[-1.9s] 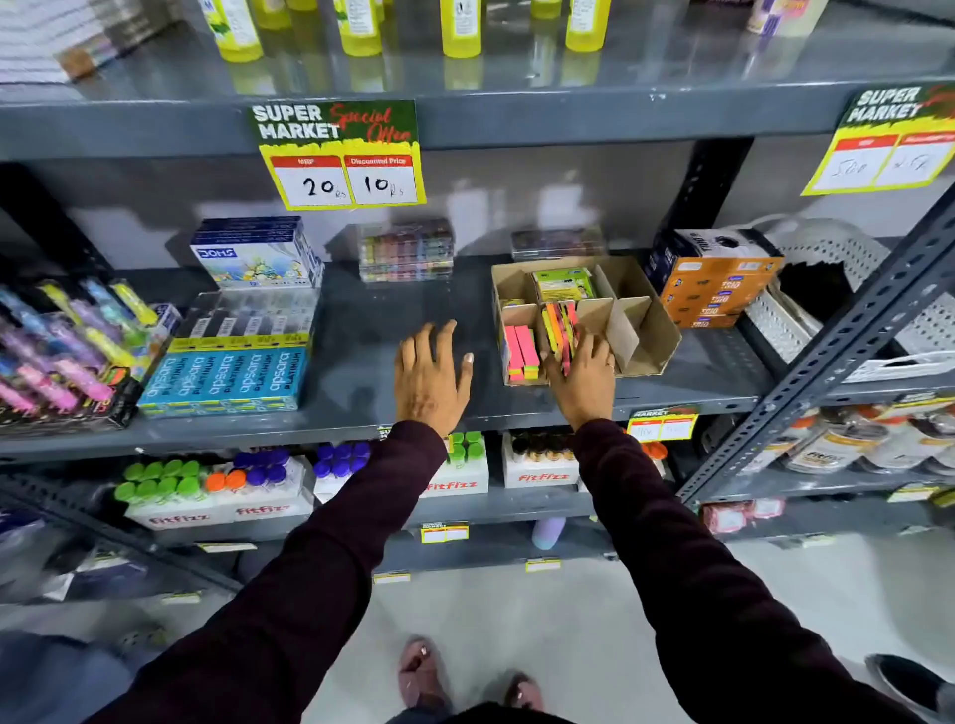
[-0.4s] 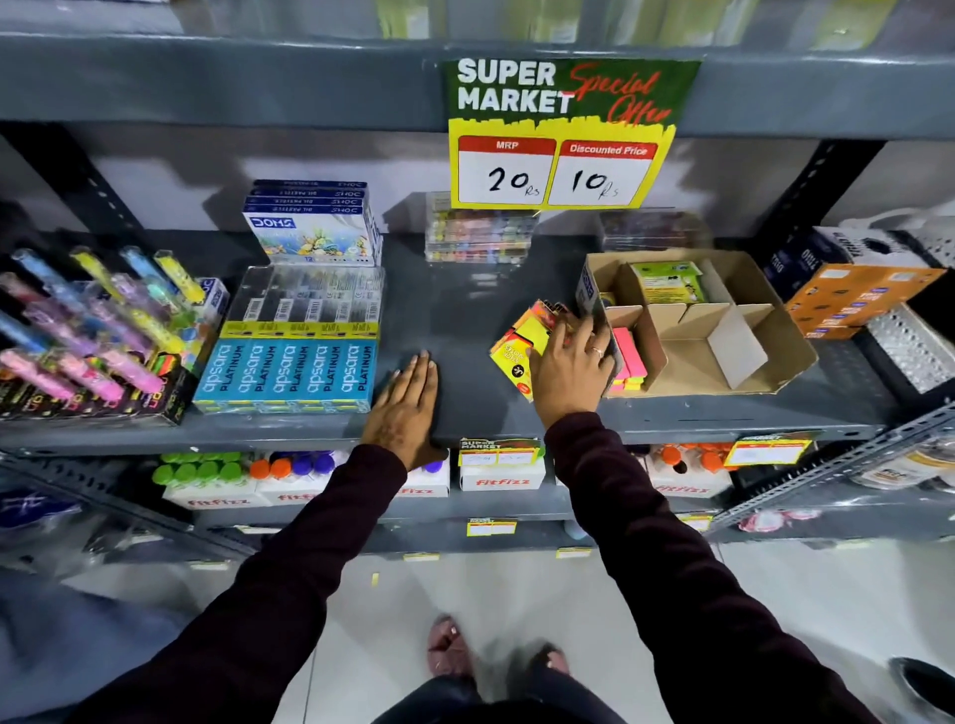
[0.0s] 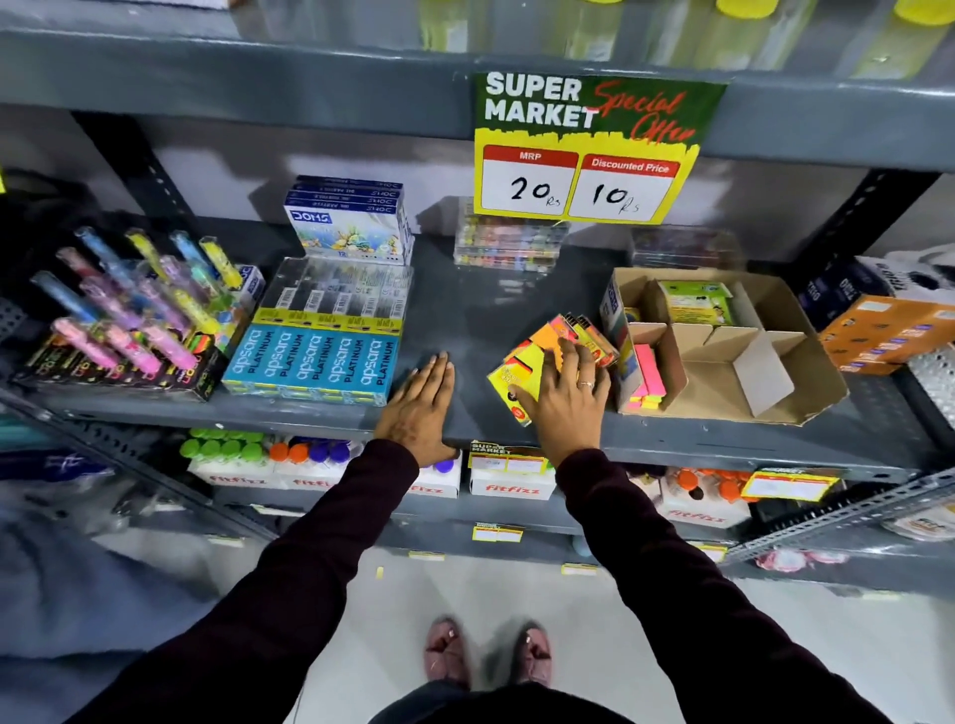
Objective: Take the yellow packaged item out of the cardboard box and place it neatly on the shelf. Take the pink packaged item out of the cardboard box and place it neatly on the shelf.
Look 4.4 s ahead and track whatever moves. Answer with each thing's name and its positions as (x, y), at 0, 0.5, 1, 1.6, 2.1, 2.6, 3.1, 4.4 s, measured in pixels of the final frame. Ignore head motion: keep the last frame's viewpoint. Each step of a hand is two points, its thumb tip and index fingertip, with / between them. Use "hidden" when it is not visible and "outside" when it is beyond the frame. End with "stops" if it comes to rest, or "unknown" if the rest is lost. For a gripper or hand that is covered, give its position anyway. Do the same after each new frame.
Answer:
yellow sticky note pack: (515, 381) (495, 338) (455, 312) stops
orange sticky note pack: (552, 339) (561, 355) (561, 355) (531, 368) (508, 356) (509, 300) (516, 305) (529, 295)
pink sticky note pack: hidden (576, 350) (576, 350) hidden hidden hidden hidden (479, 385)
right hand: (516, 392)/(556, 378) (503, 329)/(513, 320) (464, 336)/(441, 316) (527, 366)/(552, 326) (517, 354)/(522, 342) (534, 310)/(514, 295) (549, 313)/(530, 311) (498, 390)/(511, 332)

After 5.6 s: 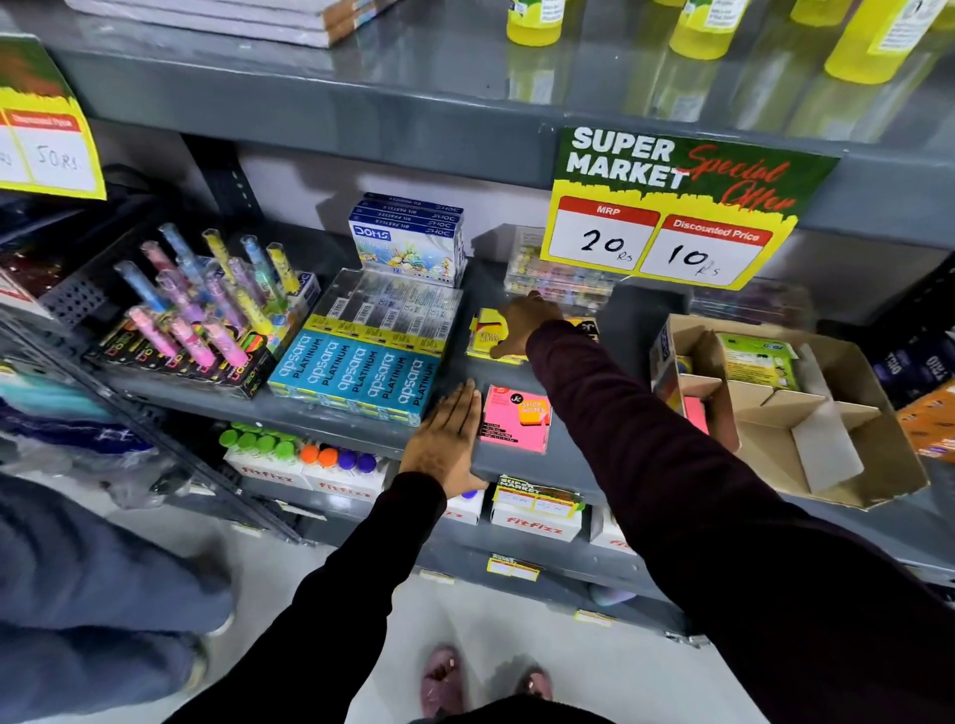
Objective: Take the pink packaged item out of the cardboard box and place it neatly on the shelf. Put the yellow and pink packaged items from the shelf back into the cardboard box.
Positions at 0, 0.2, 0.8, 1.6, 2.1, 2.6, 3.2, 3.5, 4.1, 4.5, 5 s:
pink sticky note pack: (516, 418) (516, 418) (516, 418) (516, 418) (516, 418) (516, 418) (516, 418) (528, 454) (750, 465) (759, 470) hidden
orange sticky note pack: hidden hidden (603, 408) (565, 333) (572, 343) (582, 348) stops
pink sticky note pack: hidden hidden hidden (608, 409) (608, 409) (605, 409) (506, 412) (505, 417) (755, 415) (767, 424) (761, 461)
left hand: (495, 481)/(471, 384) (491, 490)/(469, 393) (480, 465)/(470, 390) (478, 468)/(469, 391) (490, 465)/(474, 387) (490, 486)/(472, 389) (493, 473)/(472, 383) (495, 473)/(472, 383) (477, 485)/(468, 396) (490, 491)/(472, 393) (486, 476)/(472, 391)
right hand: (491, 355)/(506, 316) (489, 355)/(503, 316) (602, 440)/(596, 373) (567, 356)/(567, 296) (569, 374)/(568, 310) (609, 446)/(605, 381) (499, 442)/(510, 380) (503, 452)/(516, 384) (723, 426)/(784, 405) (733, 414)/(773, 439) (746, 424)/(763, 424)

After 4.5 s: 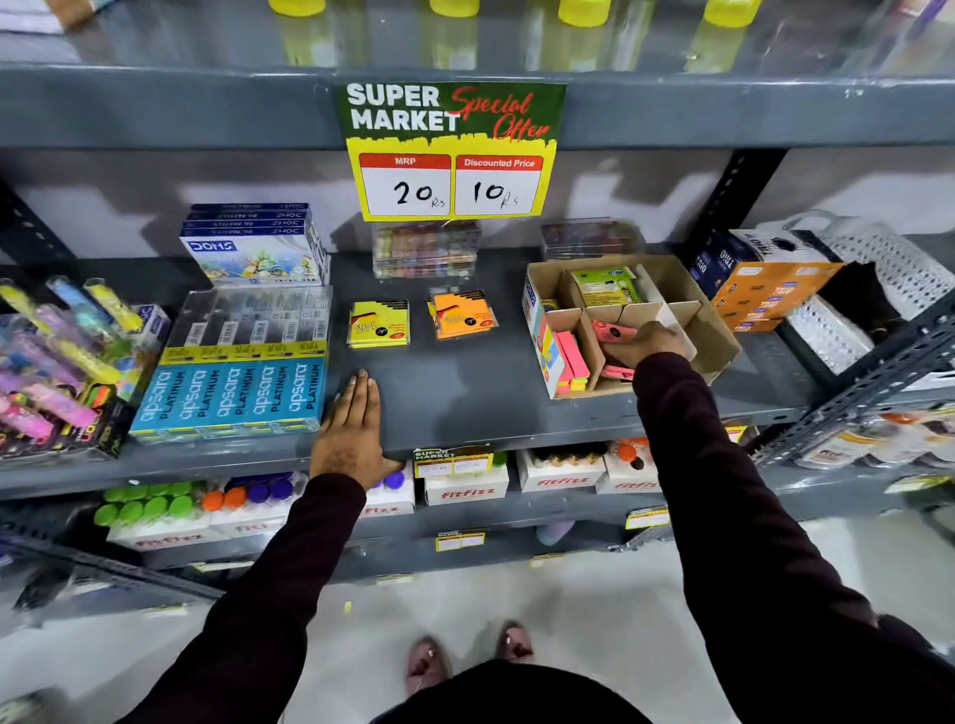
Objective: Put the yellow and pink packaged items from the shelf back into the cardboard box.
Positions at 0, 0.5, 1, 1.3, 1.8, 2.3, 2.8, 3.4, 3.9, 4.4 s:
yellow sticky note pack: (379, 324) (379, 324) (379, 324) (379, 324) (379, 324) (379, 324) (379, 324) (373, 324) (418, 319) (622, 330)
orange sticky note pack: (463, 313) (463, 313) (451, 311) (443, 310) (586, 301) (610, 358) stops
pink sticky note pack: (615, 333) (614, 363) (601, 360) (601, 360) (601, 360) hidden hidden hidden hidden hidden
right hand: (596, 335)/(632, 348) (606, 341)/(621, 338) (431, 325)/(475, 309) (420, 335)/(469, 308) (563, 328)/(602, 333) (608, 352)/(629, 339) (550, 315)/(578, 301) (388, 355)/(390, 295) (426, 349)/(458, 312) (600, 344)/(655, 341)

